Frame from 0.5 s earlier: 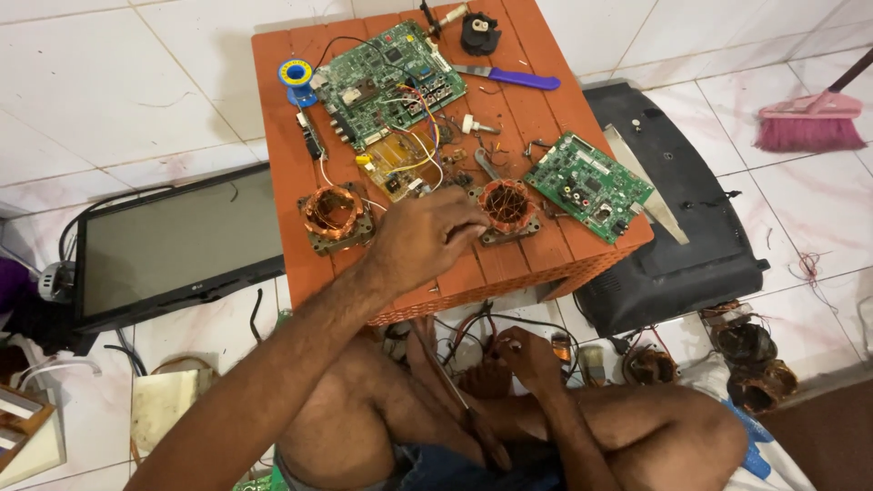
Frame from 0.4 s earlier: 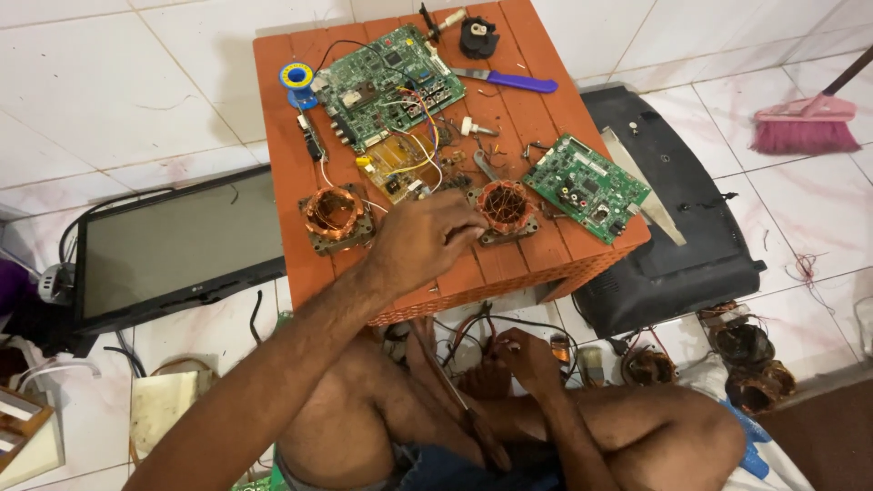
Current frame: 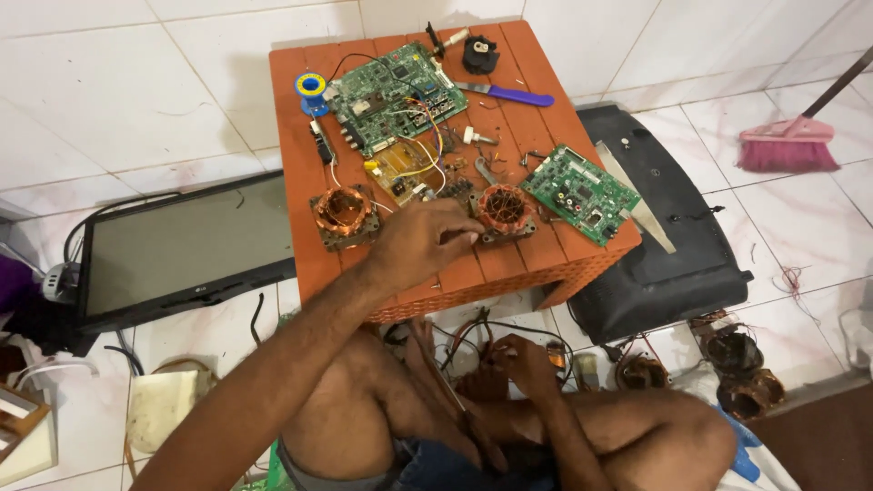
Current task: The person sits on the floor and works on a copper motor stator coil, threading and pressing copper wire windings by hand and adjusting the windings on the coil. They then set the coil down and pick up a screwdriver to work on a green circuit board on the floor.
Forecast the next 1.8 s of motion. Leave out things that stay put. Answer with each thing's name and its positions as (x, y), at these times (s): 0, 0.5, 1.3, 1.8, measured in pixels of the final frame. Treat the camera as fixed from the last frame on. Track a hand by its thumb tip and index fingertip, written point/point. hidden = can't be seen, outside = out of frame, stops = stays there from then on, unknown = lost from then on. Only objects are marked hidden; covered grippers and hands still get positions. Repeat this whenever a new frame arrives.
small metal screw: hidden (474, 255) (502, 320) hidden
left hand: (472, 240)/(479, 234) (466, 257)/(471, 252) (499, 317)/(478, 307) (284, 393)/(296, 393)
right hand: (496, 358)/(497, 351) (503, 355)/(498, 346) (503, 341)/(495, 332) (503, 322)/(491, 320)

